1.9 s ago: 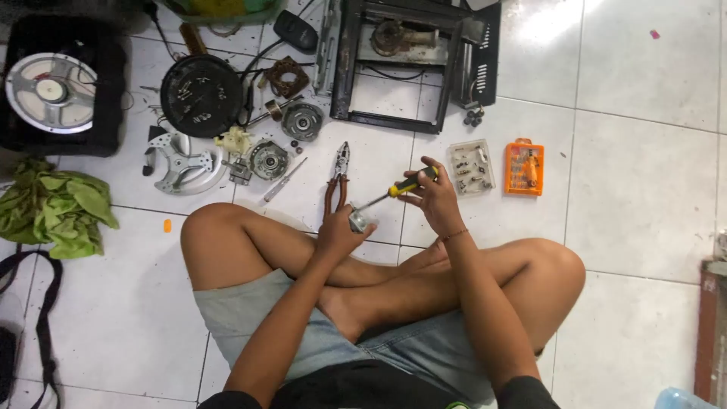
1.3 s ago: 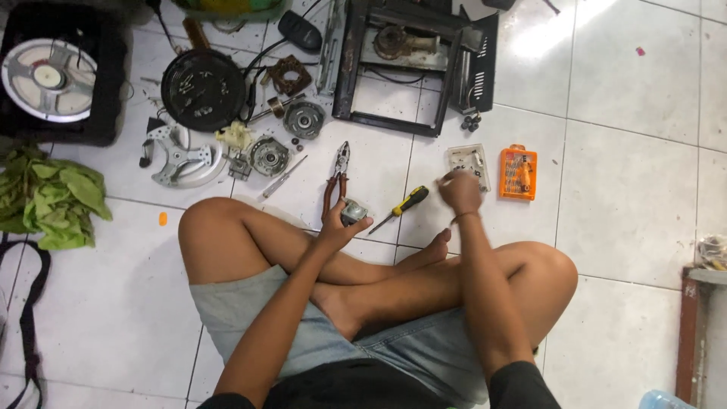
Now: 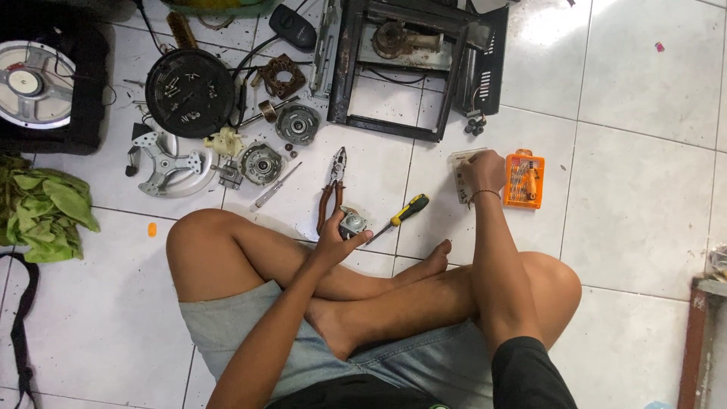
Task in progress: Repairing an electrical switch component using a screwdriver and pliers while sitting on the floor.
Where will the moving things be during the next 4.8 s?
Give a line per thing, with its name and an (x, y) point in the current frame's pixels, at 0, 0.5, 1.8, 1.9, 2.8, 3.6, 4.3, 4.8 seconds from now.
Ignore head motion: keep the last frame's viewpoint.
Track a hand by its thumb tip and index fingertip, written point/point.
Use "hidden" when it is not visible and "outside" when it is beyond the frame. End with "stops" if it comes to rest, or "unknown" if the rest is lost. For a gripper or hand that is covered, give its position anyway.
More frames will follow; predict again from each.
right hand: (468, 166)/(470, 164) (465, 174)/(462, 166) (462, 171)/(456, 168) (462, 171)/(455, 167) (459, 172)/(453, 170) (460, 172)/(452, 168) (460, 167)/(459, 163) (459, 167)/(461, 164)

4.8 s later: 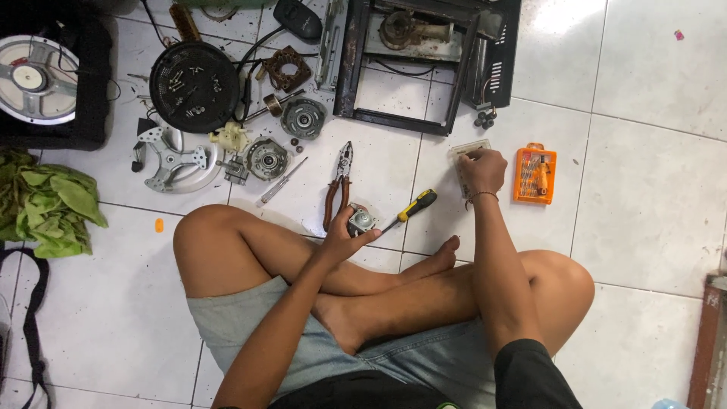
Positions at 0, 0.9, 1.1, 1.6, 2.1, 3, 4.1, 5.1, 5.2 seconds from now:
left hand: (379, 236)/(366, 221) (379, 236)/(367, 217) (379, 235)/(366, 216) (384, 240)/(377, 220) (382, 251)/(379, 234) (379, 242)/(379, 220) (371, 226)/(366, 197) stops
right hand: (467, 160)/(468, 156) (466, 162)/(469, 158) (471, 153)/(474, 150) (384, 236)/(378, 229) (379, 238)/(377, 233) (388, 236)/(381, 232) (380, 223)/(382, 234) (380, 225)/(378, 226) (379, 225)/(376, 228)

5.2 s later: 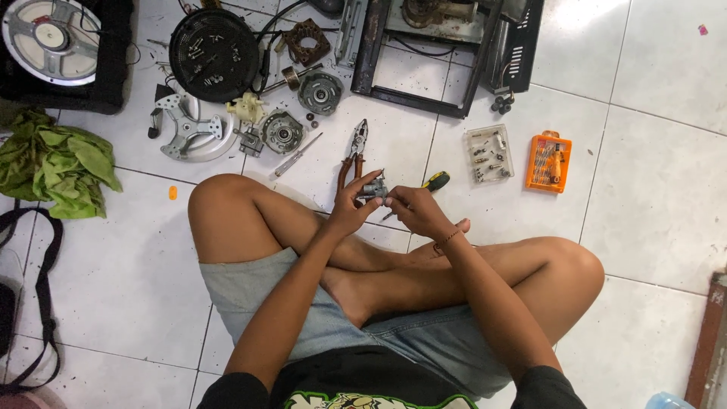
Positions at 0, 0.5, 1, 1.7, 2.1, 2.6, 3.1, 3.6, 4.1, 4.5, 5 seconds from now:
yellow and black screwdriver: (428, 185) (417, 196) (421, 190) (409, 193) (409, 193) (408, 193) (408, 194) (408, 193) (409, 192) (411, 186) (407, 192)
small metal switch component: (373, 187) (362, 185) (360, 184) (353, 187) stops
left hand: (380, 199)/(380, 171) (362, 179)/(367, 181) (357, 175)/(358, 172) (355, 178)/(353, 179) (354, 179)/(353, 178) (356, 180)/(354, 180) (357, 180)/(357, 182) (356, 180)/(355, 181) (356, 179)/(355, 182) (357, 174)/(358, 179) (358, 172)/(358, 178)
right hand: (391, 201)/(388, 204) (428, 207)/(422, 185) (431, 202)/(425, 184) (408, 201)/(406, 186) (410, 202)/(407, 187) (414, 202)/(413, 191) (412, 208)/(414, 189) (417, 207)/(416, 189) (418, 199)/(416, 193) (417, 197)/(416, 182) (413, 202)/(411, 186)

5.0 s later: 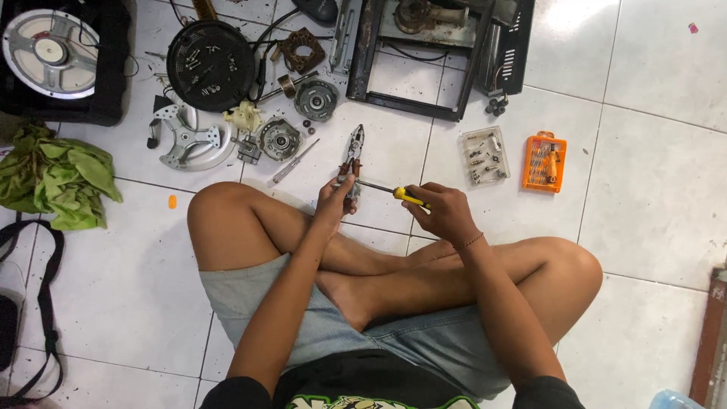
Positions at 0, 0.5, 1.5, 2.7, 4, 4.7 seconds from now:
yellow and black screwdriver: (402, 194) (396, 200) (398, 196) (400, 202) (440, 212) (440, 212)
left hand: (354, 176)/(354, 182) (352, 178)/(350, 182) (354, 179)/(350, 183) (360, 188)/(361, 180) (365, 189)/(360, 182) (366, 190)/(360, 183)
right hand: (408, 204)/(406, 189) (402, 209)/(399, 195) (404, 204)/(402, 189) (386, 212)/(385, 185) (463, 163)/(467, 150) (466, 161)/(469, 149)

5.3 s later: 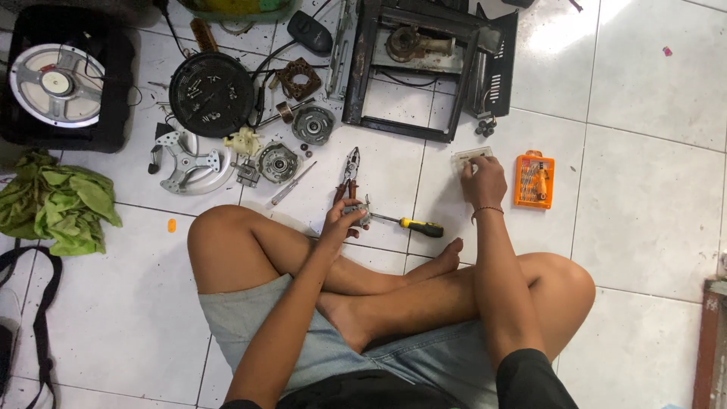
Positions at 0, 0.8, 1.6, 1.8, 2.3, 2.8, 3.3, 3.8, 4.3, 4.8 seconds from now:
left hand: (365, 211)/(360, 204) (366, 212)/(362, 204) (371, 223)/(369, 200) (372, 224)/(371, 200) (375, 229)/(373, 198) stops
right hand: (468, 166)/(470, 164) (477, 162)/(480, 160) (387, 211)/(387, 202) (387, 212)/(386, 204) (385, 216)/(386, 209) (384, 215)/(387, 209) (388, 213)/(387, 207) stops

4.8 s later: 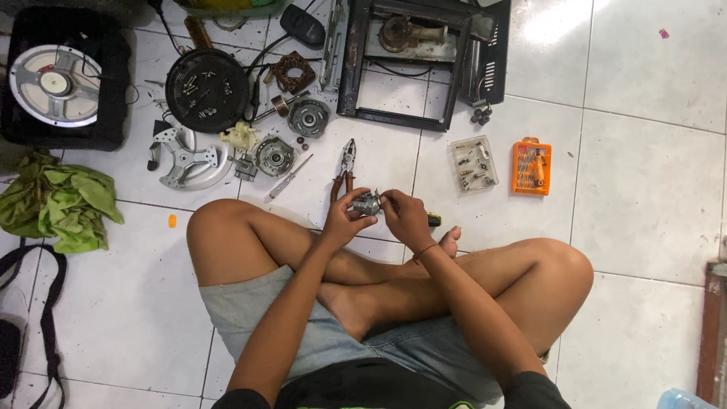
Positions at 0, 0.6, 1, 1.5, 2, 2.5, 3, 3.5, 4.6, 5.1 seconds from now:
yellow and black screwdriver: (433, 219) (433, 219) (405, 213) (396, 198) (392, 206) stops
small metal switch component: (365, 204) (366, 205) (349, 197) (336, 196) (337, 197) stops
left hand: (376, 221)/(368, 189) (376, 224)/(370, 192) (358, 206)/(352, 182) (354, 200)/(339, 185) (349, 198)/(338, 184) (352, 198)/(338, 183) (352, 198)/(339, 183) (357, 207)/(347, 187) stops
right hand: (386, 201)/(383, 199) (385, 202)/(383, 199) (406, 222)/(408, 205) (400, 207)/(397, 193) (390, 211)/(390, 201) (391, 212)/(391, 201) (390, 210)/(392, 200) (399, 215)/(401, 200) (398, 210)/(400, 205) (399, 220)/(402, 201)

